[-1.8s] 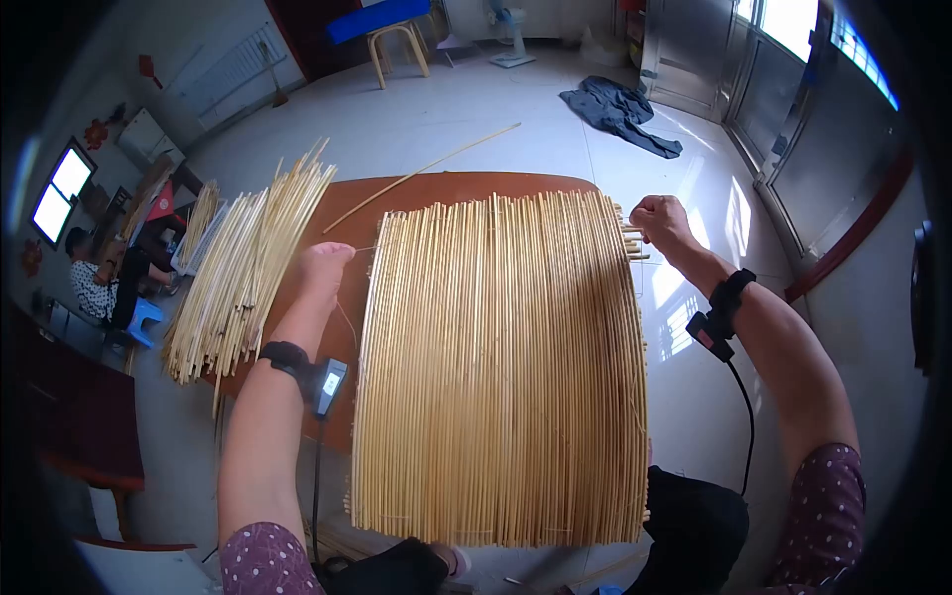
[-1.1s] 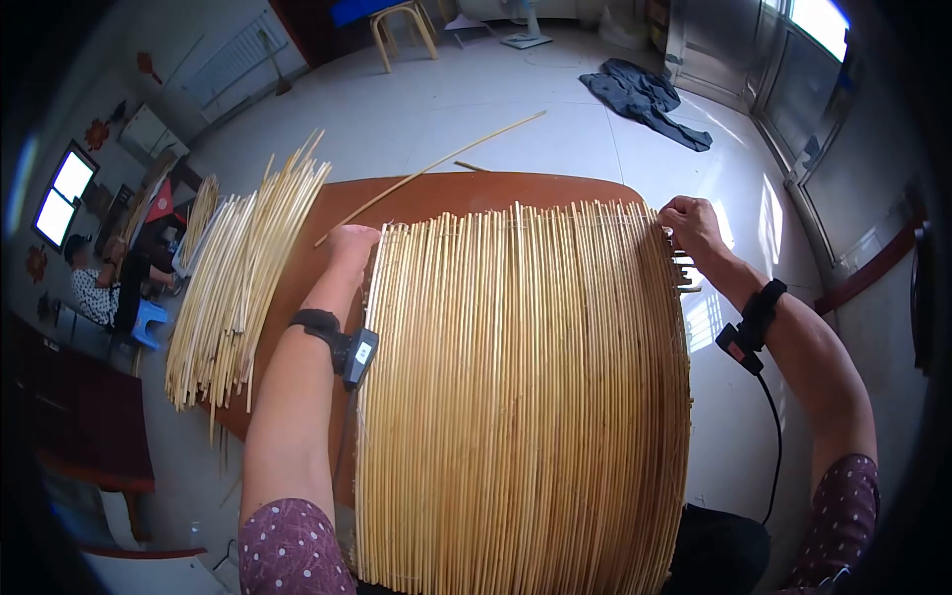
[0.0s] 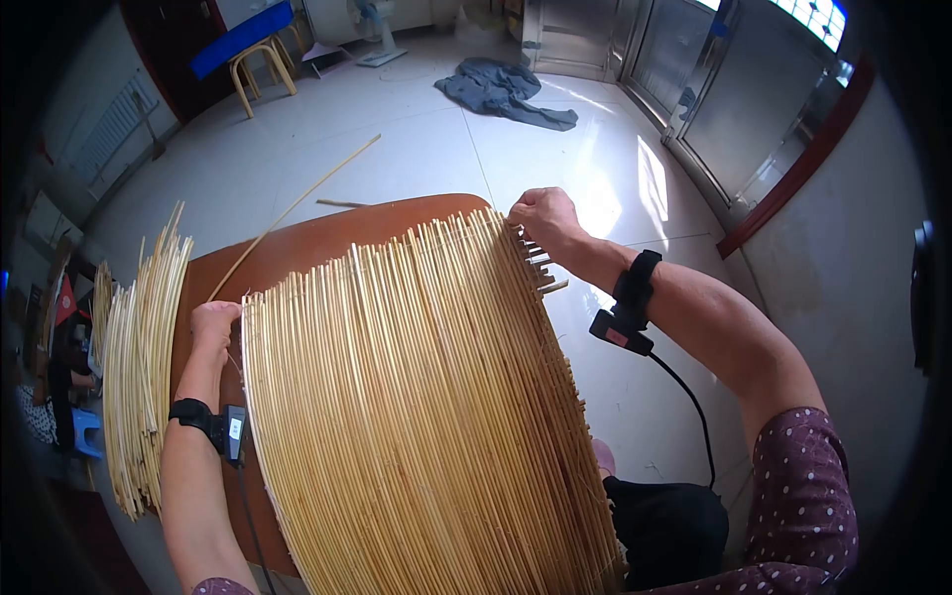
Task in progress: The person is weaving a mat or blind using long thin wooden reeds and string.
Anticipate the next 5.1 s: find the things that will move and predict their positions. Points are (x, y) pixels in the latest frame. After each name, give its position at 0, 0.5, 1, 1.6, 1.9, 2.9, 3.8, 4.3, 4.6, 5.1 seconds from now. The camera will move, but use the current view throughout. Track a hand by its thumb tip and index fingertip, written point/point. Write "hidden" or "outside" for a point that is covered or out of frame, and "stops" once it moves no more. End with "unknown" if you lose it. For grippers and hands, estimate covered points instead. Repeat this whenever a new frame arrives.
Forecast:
thin white string: (370, 259) (350, 271) (363, 267) (387, 259) (370, 257) (369, 257) outside outside outside outside
left hand: (234, 305)/(237, 307) (228, 313)/(229, 317) (235, 311)/(238, 313) (235, 312)/(239, 314) (234, 310)/(239, 311) (233, 309)/(239, 309) outside outside stops
right hand: (515, 213)/(514, 221) (512, 215)/(512, 224) (514, 213)/(514, 222) (511, 213)/(512, 223) (510, 215)/(510, 222) (514, 214)/(512, 220) (681, 542)/(679, 536) (645, 548)/(644, 548) stops

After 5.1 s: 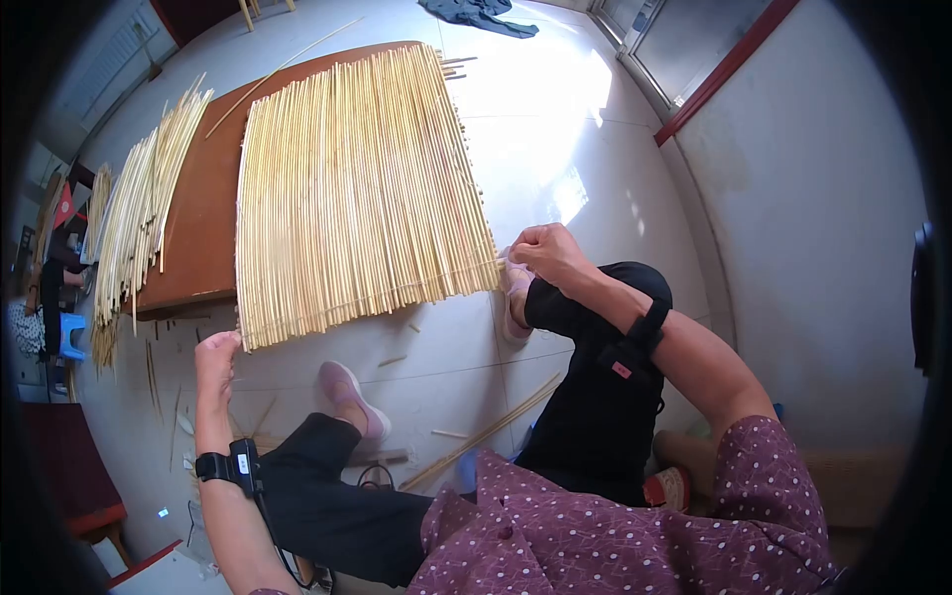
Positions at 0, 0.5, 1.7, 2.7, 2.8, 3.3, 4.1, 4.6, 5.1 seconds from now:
thin white string: (372, 297) (373, 297) (344, 307) (344, 225) (334, 183) (337, 86) (331, 121) (333, 128) (344, 129)
left hand: (235, 335)/(238, 336) (233, 337)/(236, 337) (230, 341)/(232, 340) (205, 275)/(206, 276) (198, 238)/(198, 240) (223, 144)/(222, 149) (229, 170)/(230, 173) (231, 179)/(234, 182) (231, 178)/(234, 182)
right hand: (517, 254)/(517, 261) (514, 255)/(513, 261) (501, 260)/(502, 266) (515, 184)/(518, 191) (504, 141)/(507, 148) (461, 59)/(463, 66) (454, 84)/(456, 90) stops

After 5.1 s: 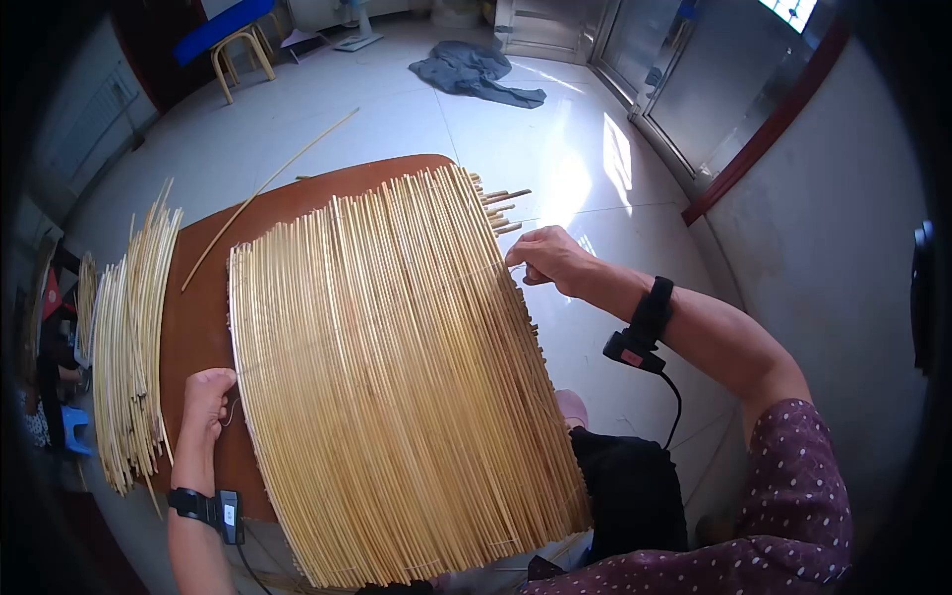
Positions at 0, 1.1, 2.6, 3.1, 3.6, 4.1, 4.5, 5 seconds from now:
thin white string: (369, 321) (359, 322) (338, 217) (338, 219) (336, 218) (337, 218) (337, 217) (354, 313)
left hand: (229, 375)/(234, 378) (231, 369)/(234, 371) (219, 281)/(219, 283) (220, 277)/(221, 279) (224, 275)/(224, 275) (226, 272)/(224, 273) (222, 270)/(221, 271) (199, 379)/(200, 376)
right hand: (508, 255)/(512, 263) (513, 259)/(515, 268) (475, 168)/(481, 176) (471, 170)/(477, 175) (470, 170)/(477, 176) (469, 171)/(480, 173) (474, 171)/(479, 177) (541, 225)/(544, 235)

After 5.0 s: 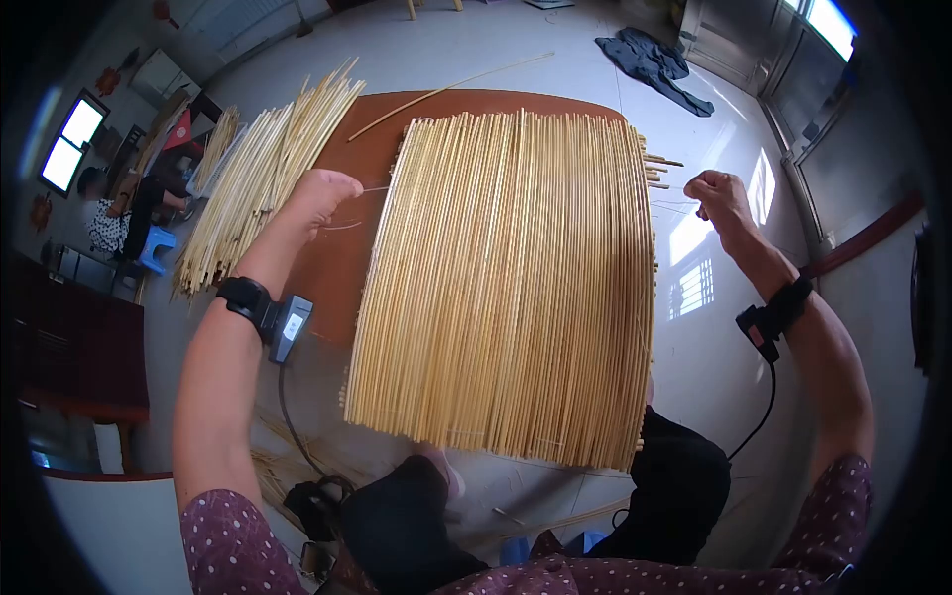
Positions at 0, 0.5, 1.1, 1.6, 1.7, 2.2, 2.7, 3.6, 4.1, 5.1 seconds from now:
thin white string: (527, 183) (513, 279) (514, 288) (518, 287) (518, 287) (516, 286) (518, 286) (517, 288) (517, 288) (504, 310)
left hand: (357, 189)/(357, 190) (355, 260)/(353, 261) (360, 271)/(361, 274) (360, 274)/(364, 276) (360, 274)/(364, 276) (359, 274)/(363, 276) (359, 274)/(363, 277) (361, 275)/(364, 279) (361, 275)/(366, 281) (344, 303)/(345, 301)
right hand: (688, 184)/(688, 194) (675, 293)/(673, 301) (658, 293)/(654, 301) (661, 291)/(658, 300) (661, 291)/(658, 300) (657, 292)/(654, 299) (658, 291)/(655, 297) (659, 289)/(657, 297) (658, 288)/(655, 295) (669, 305)/(666, 313)

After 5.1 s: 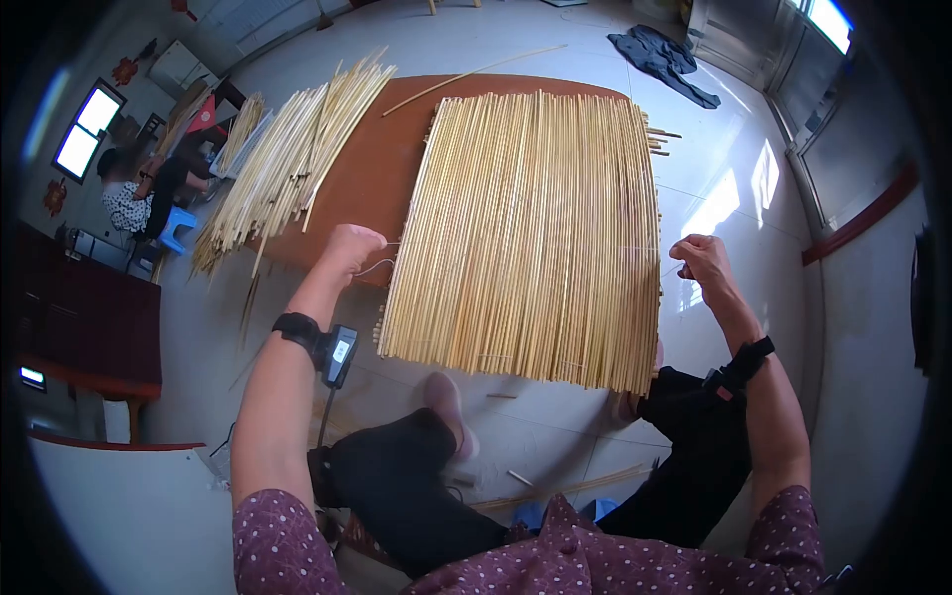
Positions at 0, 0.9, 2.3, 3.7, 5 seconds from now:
thin white string: (530, 245) (523, 357) (511, 359) (549, 211) (539, 107)
left hand: (382, 242)/(383, 241) (376, 336)/(376, 338) (374, 338)/(374, 336) (364, 207)/(363, 210) (434, 114)/(431, 115)
right hand: (675, 246)/(674, 255) (675, 350)/(673, 355) (672, 360)/(669, 366) (704, 219)/(703, 229) (647, 116)/(648, 122)

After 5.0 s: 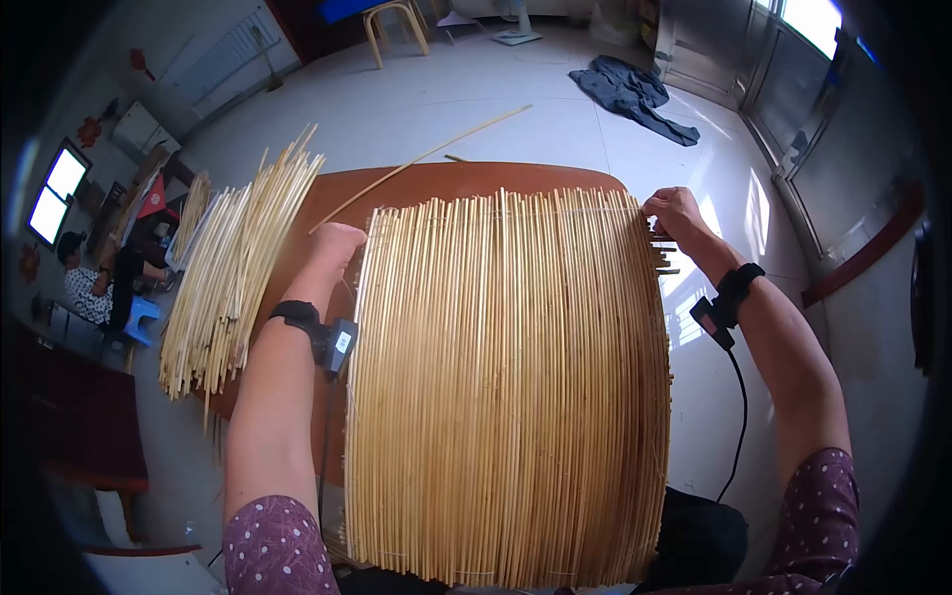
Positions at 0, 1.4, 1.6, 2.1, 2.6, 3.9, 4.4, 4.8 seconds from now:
thin white string: (503, 216) (513, 210) (519, 247) (521, 328) (508, 328) (520, 329) (527, 446) (522, 517)
left hand: (365, 238)/(363, 237) (358, 235)/(357, 236) (352, 257)/(351, 259) (345, 329)/(347, 334) (350, 331)/(351, 334) (348, 331)/(349, 335) (325, 433)/(325, 432) (332, 487)/(333, 485)
right hand: (647, 207)/(648, 215) (656, 206)/(655, 213) (670, 236)/(670, 247) (674, 310)/(678, 323) (665, 310)/(665, 321) (673, 314)/(670, 324) (701, 410)/(701, 423) (687, 492)/(687, 498)

